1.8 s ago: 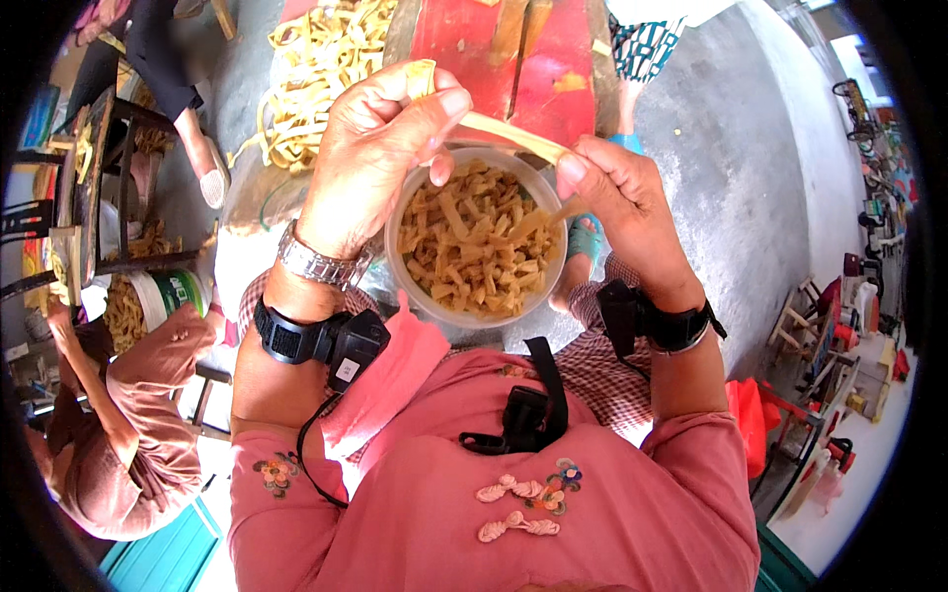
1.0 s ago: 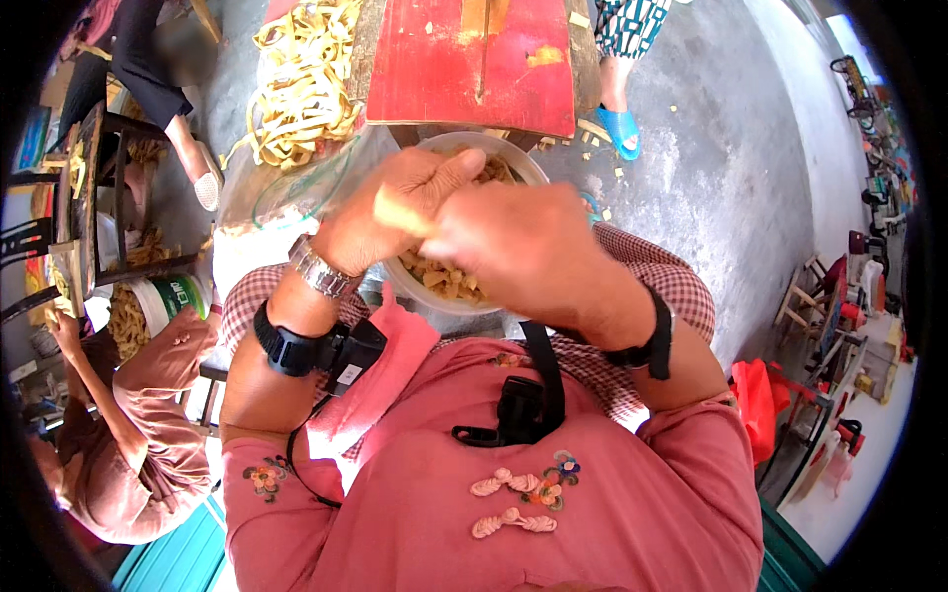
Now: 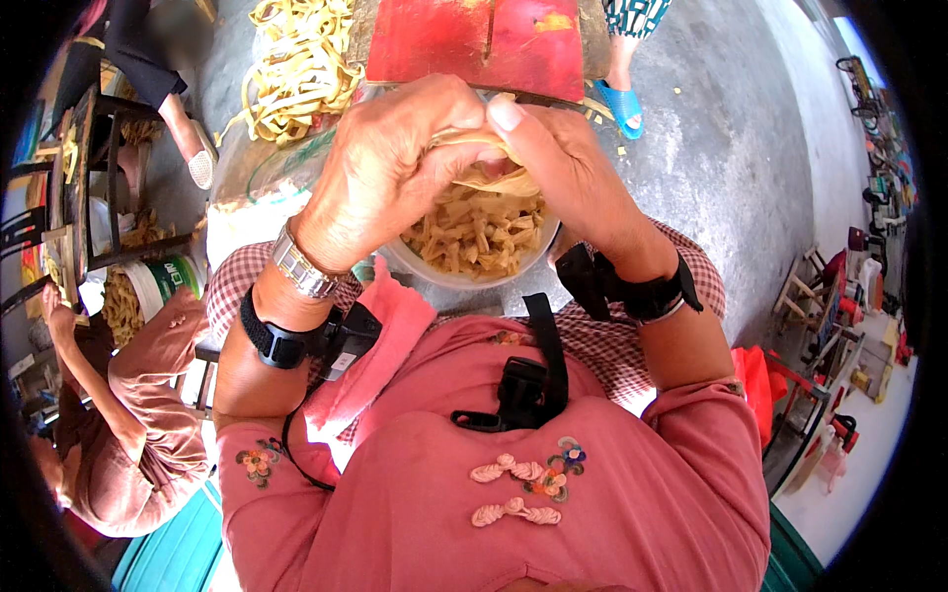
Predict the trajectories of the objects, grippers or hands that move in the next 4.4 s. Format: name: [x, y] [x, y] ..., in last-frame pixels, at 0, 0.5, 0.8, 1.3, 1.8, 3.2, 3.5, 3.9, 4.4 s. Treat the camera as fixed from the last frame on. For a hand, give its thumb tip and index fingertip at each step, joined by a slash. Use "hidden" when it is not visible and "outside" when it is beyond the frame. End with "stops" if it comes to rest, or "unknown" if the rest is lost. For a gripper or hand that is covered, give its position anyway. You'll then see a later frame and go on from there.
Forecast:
pale yellow tofu skin strip: [496, 163] [514, 135] [519, 135] [504, 149] [484, 127] outside [529, 25] [381, 240] [464, 160]
short knotted tofu skin piece: hidden hidden hidden hidden hidden hidden [418, 1] [505, 158] hidden
left hand: [475, 148]/[473, 125] [531, 150]/[529, 74] [509, 99]/[526, 78] [448, 46]/[549, 85] [446, 66]/[474, 95] outside [435, 6]/[431, 9] [496, 135]/[496, 181] [490, 146]/[498, 150]
right hand: [500, 112]/[480, 144] [542, 118]/[515, 133] [554, 87]/[531, 79] [598, 96]/[566, 135] [526, 144]/[538, 144] [576, 12]/[605, 42] [553, 45]/[570, 54] [435, 251]/[429, 236] [481, 176]/[473, 155]

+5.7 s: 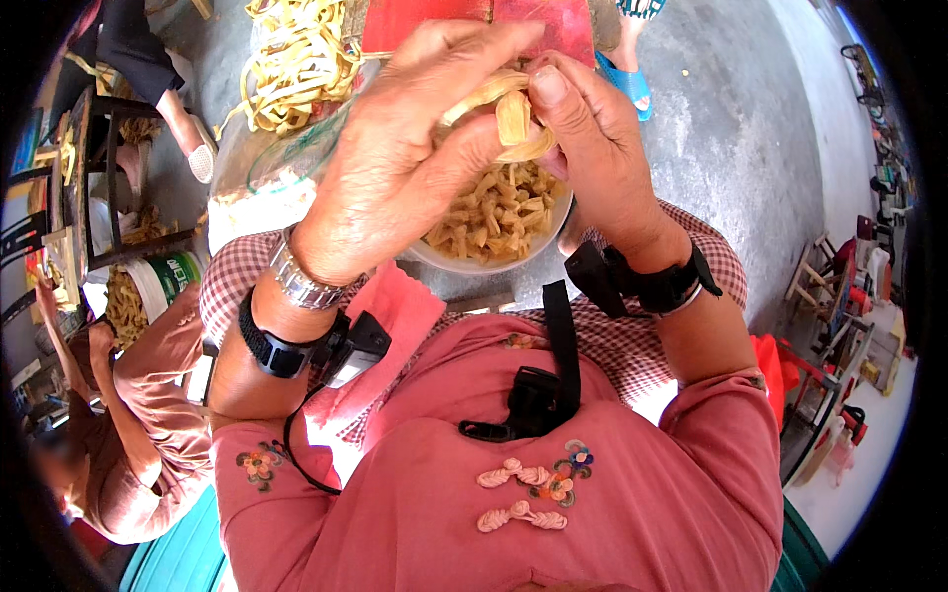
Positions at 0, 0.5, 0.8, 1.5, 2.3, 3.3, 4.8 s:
pale yellow tofu skin strip: [511, 115] [497, 134] [477, 100] [475, 91] [469, 71] [500, 144] [444, 91]
left hand: [517, 120]/[531, 50] [460, 44]/[555, 84] [370, 20]/[494, 49] [414, 62]/[436, 55] [377, 81]/[367, 99] [504, 141]/[550, 130] [452, 78]/[472, 73]
right hand: [537, 72]/[518, 111] [583, 71]/[526, 60] [594, 94]/[573, 104] [549, 131]/[560, 117] [631, 96]/[626, 94] [544, 116]/[508, 84] [480, 84]/[473, 60]

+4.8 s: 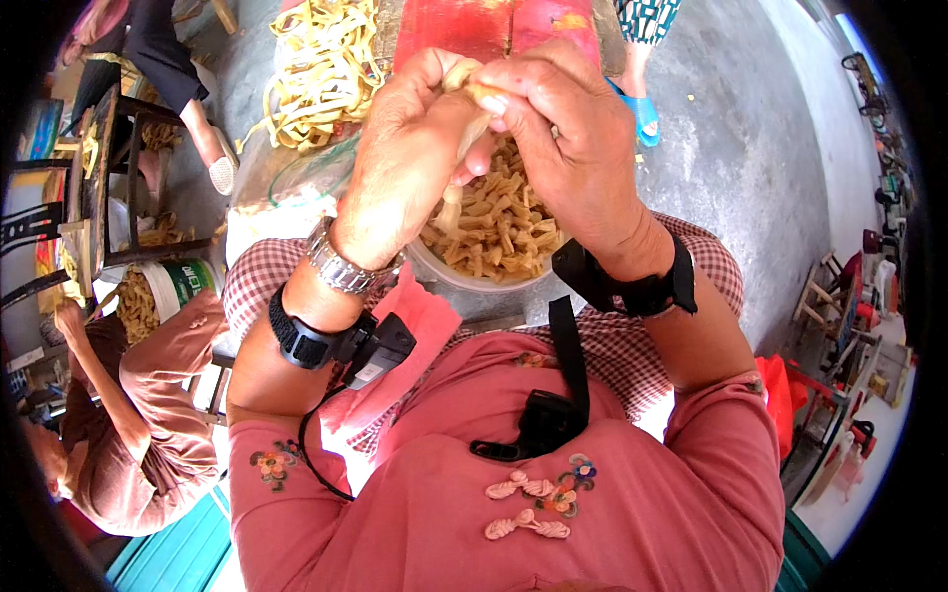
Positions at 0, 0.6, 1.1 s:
pale yellow tofu skin strip: [468, 111] [486, 97] [514, 103]
left hand: [475, 100]/[493, 96] [487, 126]/[504, 101] [501, 124]/[522, 83]
right hand: [500, 106]/[494, 84] [510, 109]/[516, 94] [512, 99]/[516, 83]

